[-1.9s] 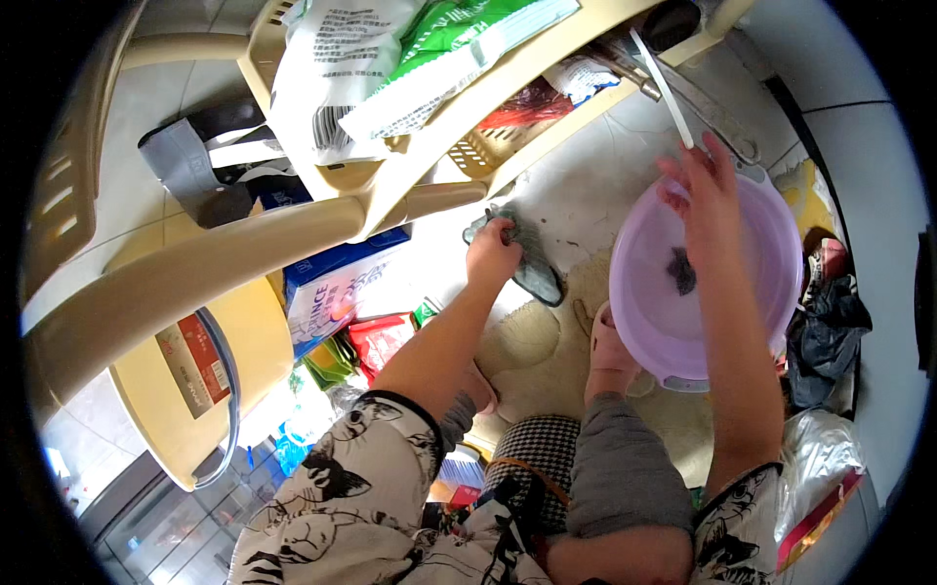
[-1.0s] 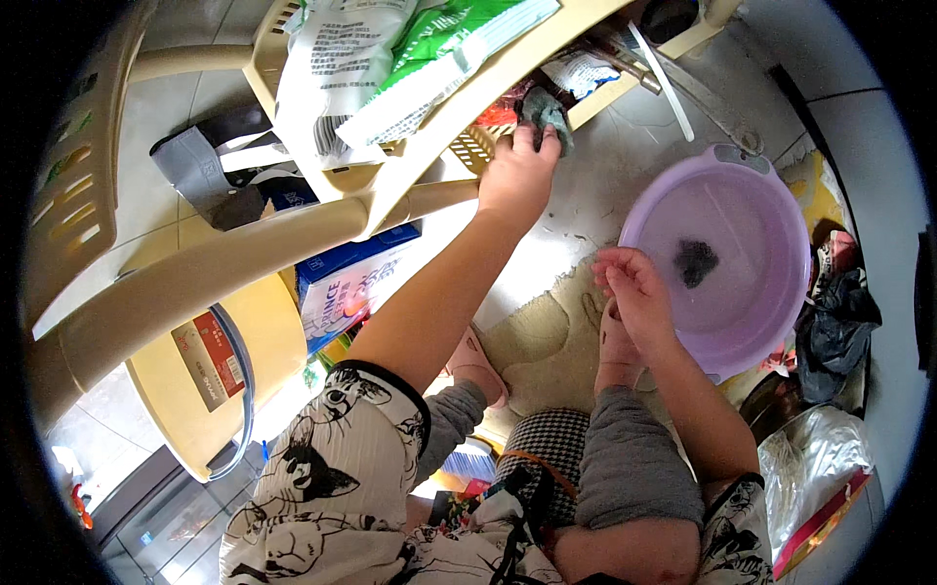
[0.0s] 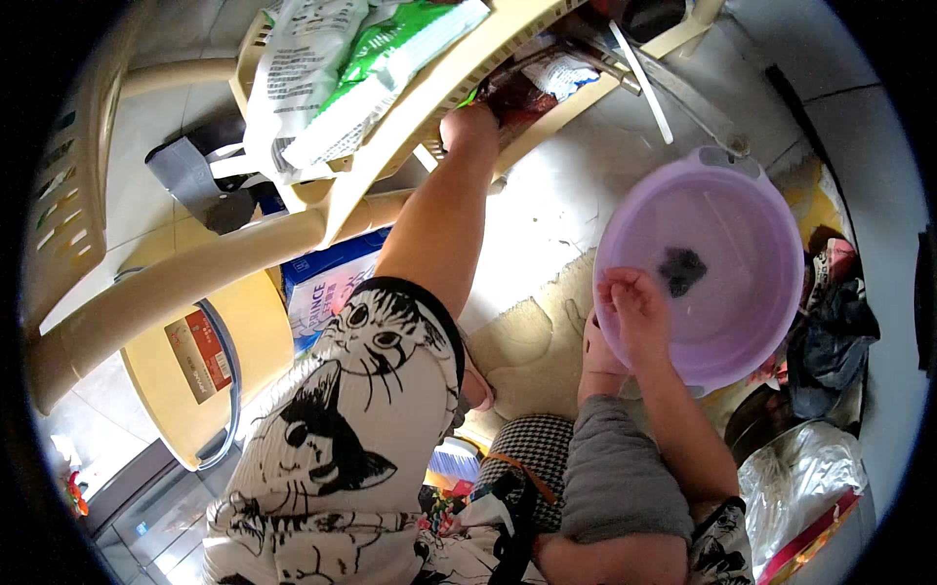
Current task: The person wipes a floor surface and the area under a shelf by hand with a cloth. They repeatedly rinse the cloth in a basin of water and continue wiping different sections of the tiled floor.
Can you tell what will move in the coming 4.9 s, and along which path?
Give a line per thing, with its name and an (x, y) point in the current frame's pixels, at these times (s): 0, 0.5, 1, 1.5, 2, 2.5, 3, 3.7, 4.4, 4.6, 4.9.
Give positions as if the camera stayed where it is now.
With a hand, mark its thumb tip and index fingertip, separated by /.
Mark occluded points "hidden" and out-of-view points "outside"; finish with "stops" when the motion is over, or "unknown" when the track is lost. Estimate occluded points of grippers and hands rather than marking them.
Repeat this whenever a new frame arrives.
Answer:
grey-green cleaning cloth: hidden hidden hidden hidden hidden hidden hidden (509, 280) (514, 262) (505, 187) (525, 135)
left hand: (481, 114)/(475, 111) (473, 110)/(447, 94) (488, 141)/(481, 132) (488, 119)/(480, 115) (496, 119)/(479, 121) (524, 111)/(516, 118) (551, 112)/(541, 101) (528, 245)/(523, 239) (529, 234)/(522, 217) (511, 154)/(498, 139) (523, 82)/(506, 65)
right hand: (617, 281)/(609, 272) (608, 292)/(600, 283) (606, 290)/(598, 281) (626, 287)/(620, 278) (626, 293)/(618, 284) (626, 294)/(617, 284) (634, 293)/(626, 285) (622, 289)/(615, 279) (628, 289)/(620, 279) stops

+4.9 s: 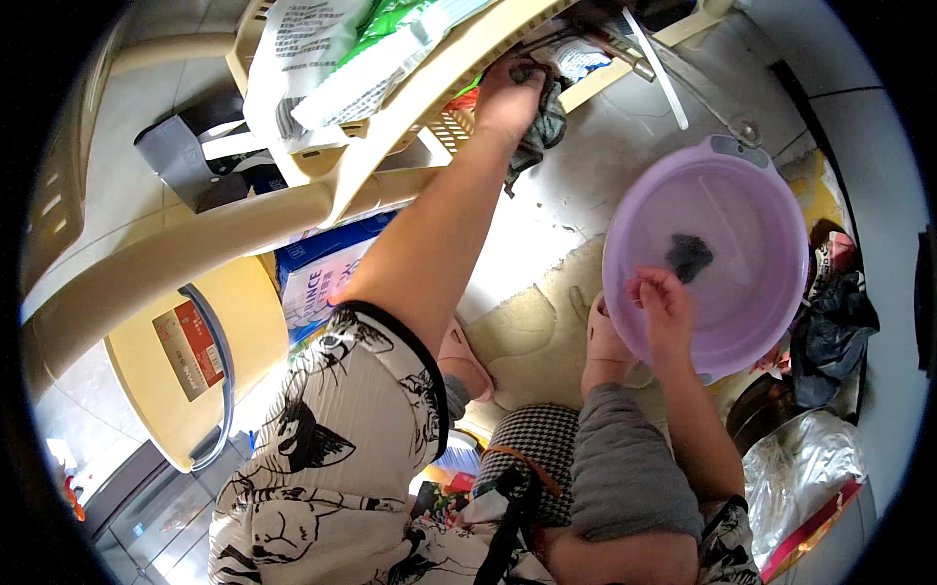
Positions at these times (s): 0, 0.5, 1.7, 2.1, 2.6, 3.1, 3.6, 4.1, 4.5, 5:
grey-green cleaning cloth: (540, 123) (515, 128) (442, 435) (441, 443) (493, 368) (527, 481) (576, 535) (741, 440) (743, 253) (713, 225)
white long-handled brush: (657, 69) (657, 69) (506, 131) (492, 131) (493, 108) stops
left hand: (540, 69)/(523, 52) (519, 153)/(530, 118) (440, 438)/(447, 405) (440, 446)/(448, 416) (493, 335)/(496, 284) (522, 474)/(531, 445) (563, 546)/(592, 531) (753, 405)/(743, 374) (714, 236)/(706, 224) (667, 301)/(690, 279)
right hand: (644, 282)/(638, 271) (645, 277)/(638, 266) (534, 61)/(526, 73) (521, 81)/(514, 94) (511, 185)/(508, 175) outside (573, 554)/(613, 505) (785, 453)/(819, 386) (772, 283)/(780, 265) (728, 267)/(718, 242)

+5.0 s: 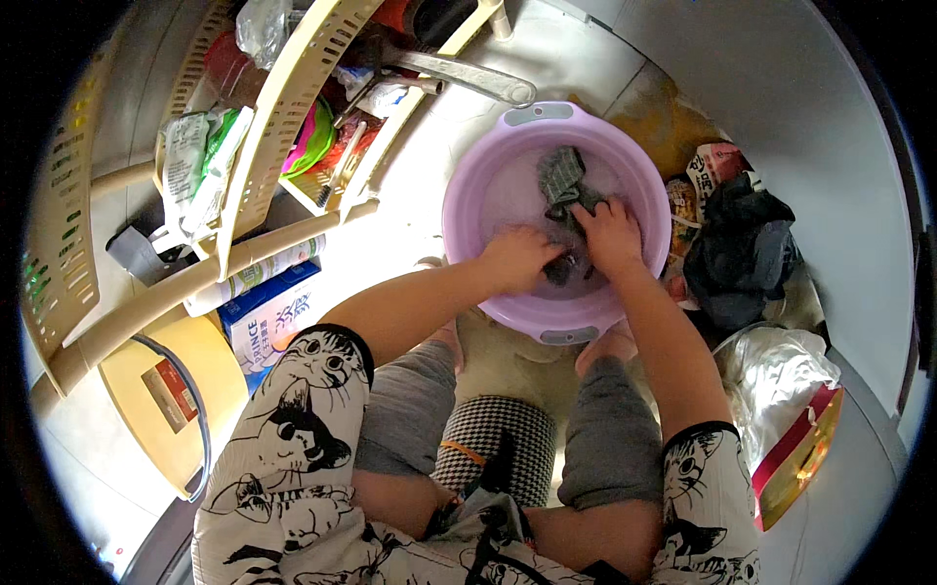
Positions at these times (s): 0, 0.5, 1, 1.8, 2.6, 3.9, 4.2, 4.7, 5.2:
grey-green cleaning cloth: (567, 190) (585, 215) (562, 217) (563, 221) (588, 224) hidden hidden (557, 250) (562, 243)
left hand: (540, 274)/(558, 247) (564, 215)/(577, 185) (542, 211)/(545, 200) (554, 234)/(552, 219) (598, 255)/(585, 190) (571, 272)/(572, 260) (561, 275)/(552, 265) (545, 259)/(540, 251) (552, 274)/(565, 205)
right hand: (597, 224)/(580, 204) (611, 234)/(603, 226) (584, 228)/(578, 216) (589, 245)/(586, 221) (590, 244)/(595, 208) (570, 252)/(559, 229) (571, 249)/(571, 240) (570, 256)/(569, 238) (594, 264)/(608, 212)

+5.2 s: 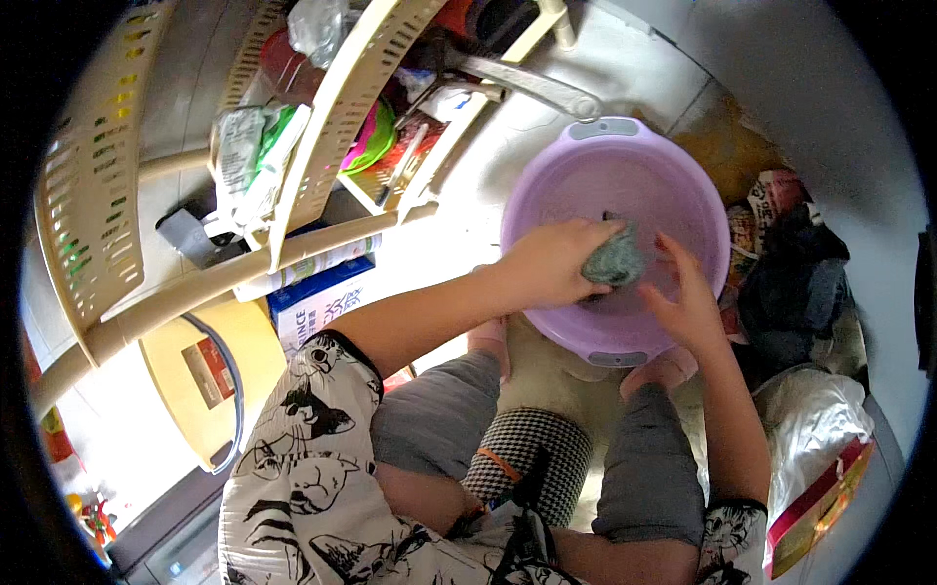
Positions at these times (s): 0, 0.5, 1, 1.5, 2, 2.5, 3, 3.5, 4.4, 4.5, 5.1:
grey-green cleaning cloth: (613, 259) (646, 250) (641, 283) (646, 283) (626, 282) (650, 277) (804, 177) (714, 85) (651, 83) (652, 84) (660, 118)
large metal wrench: (523, 80) (523, 80) (485, 68) (383, 140) (391, 135) stops
left hand: (601, 290)/(618, 220) (663, 284)/(678, 255) (598, 117)/(590, 95) (379, 218)/(393, 204) (544, 283)/(551, 233) (544, 230)/(541, 207) (506, 219)/(497, 169) (518, 219)/(510, 171) (469, 274)/(473, 260) (470, 273)/(474, 260) (477, 273)/(482, 264)
right hand: (645, 282)/(661, 228) (690, 250)/(653, 251) (683, 254)/(652, 251) (689, 261)/(659, 252) (665, 262)/(640, 251) (677, 254)/(665, 247) (811, 194)/(841, 164) (729, 100)/(709, 75) (663, 69)/(658, 46) (666, 70)/(663, 47) (680, 114)/(697, 110)

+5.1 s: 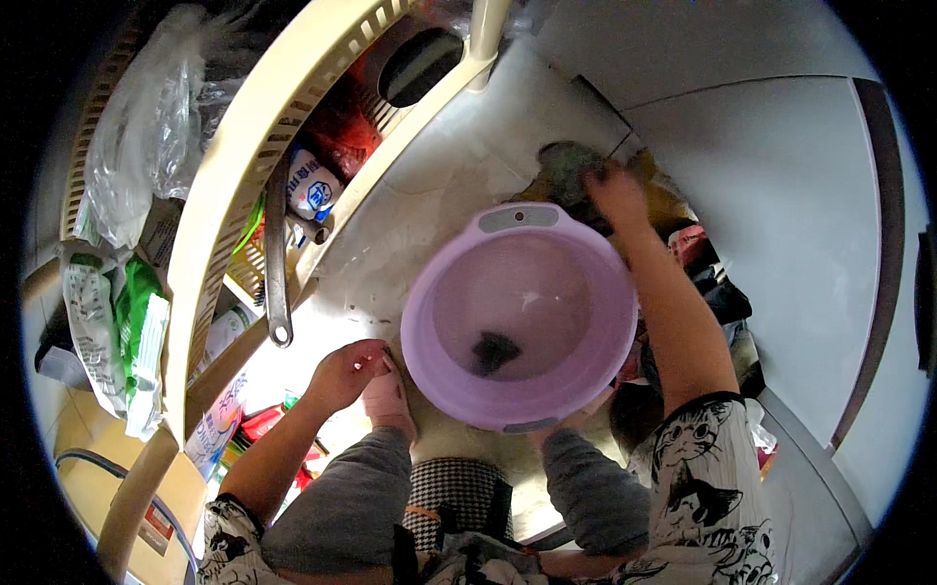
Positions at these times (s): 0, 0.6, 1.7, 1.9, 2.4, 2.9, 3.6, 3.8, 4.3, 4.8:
grey-green cleaning cloth: (571, 171) (493, 106) (520, 69) (525, 63) (427, 189) (484, 130) (447, 146) (456, 152) (474, 133) (462, 151)
left hand: (378, 358)/(381, 343) (379, 300)/(382, 279) unknown
right hand: (596, 171)/(612, 164) (510, 127)/(496, 96) (478, 42)/(483, 19) (499, 94)/(504, 62) (423, 163)/(413, 147) (690, 448)/(691, 436) (657, 417)/(654, 409) (656, 417)/(652, 409) stops

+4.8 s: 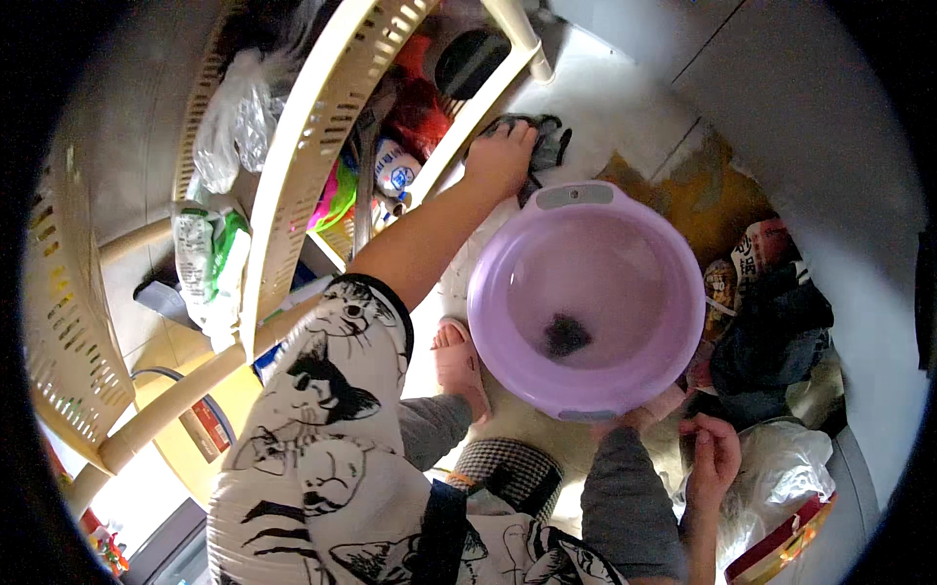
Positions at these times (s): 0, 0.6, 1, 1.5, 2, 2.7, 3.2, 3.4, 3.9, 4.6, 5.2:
grey-green cleaning cloth: (539, 142) (538, 95) (548, 129) (539, 100) (578, 83) (598, 83) (637, 110) (628, 115) (539, 139) (599, 100) (590, 103)
left hand: (525, 143)/(530, 122) (532, 91)/(513, 80) (540, 133)/(554, 107) (538, 102)/(524, 82) (593, 90)/(586, 56) (574, 37)/(561, 27) (683, 149)/(699, 140) (630, 163)/(654, 168) (536, 183)/(552, 180) (614, 150)/(641, 161) (604, 67)/(597, 53)

